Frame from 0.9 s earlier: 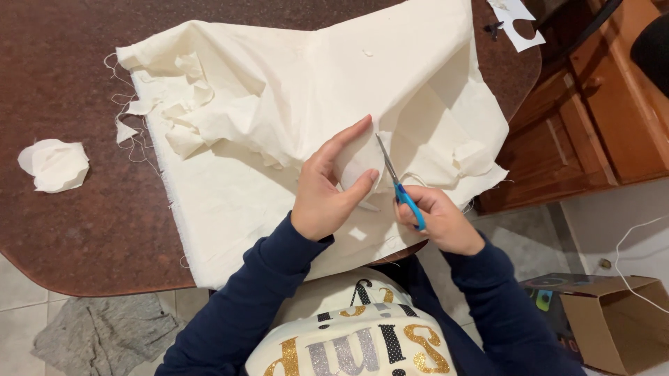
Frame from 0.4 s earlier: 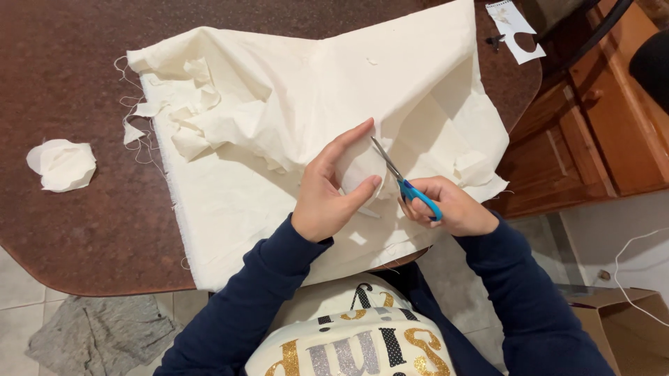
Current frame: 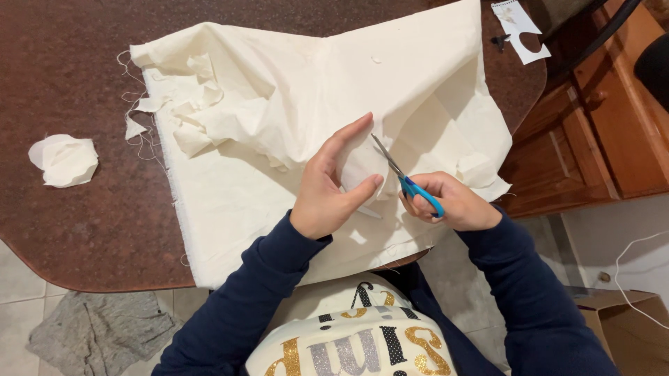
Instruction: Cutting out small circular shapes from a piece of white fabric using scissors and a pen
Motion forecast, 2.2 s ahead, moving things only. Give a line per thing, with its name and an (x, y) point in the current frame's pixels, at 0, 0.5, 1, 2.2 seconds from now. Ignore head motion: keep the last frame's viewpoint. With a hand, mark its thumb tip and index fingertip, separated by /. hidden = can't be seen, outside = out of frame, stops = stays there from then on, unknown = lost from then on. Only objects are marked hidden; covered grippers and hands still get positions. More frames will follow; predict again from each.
blue-handled scissors: (403, 179) (413, 181) (403, 171) (382, 174)
large white fabric sheet: (322, 134) (322, 132) (320, 127) (304, 121)
left hand: (379, 177)/(366, 117) (375, 179)/(370, 118) (370, 175)/(373, 113) (346, 159)/(345, 126)
right hand: (406, 194)/(419, 211) (417, 200)/(436, 207) (409, 187)/(427, 195) (384, 192)/(401, 195)

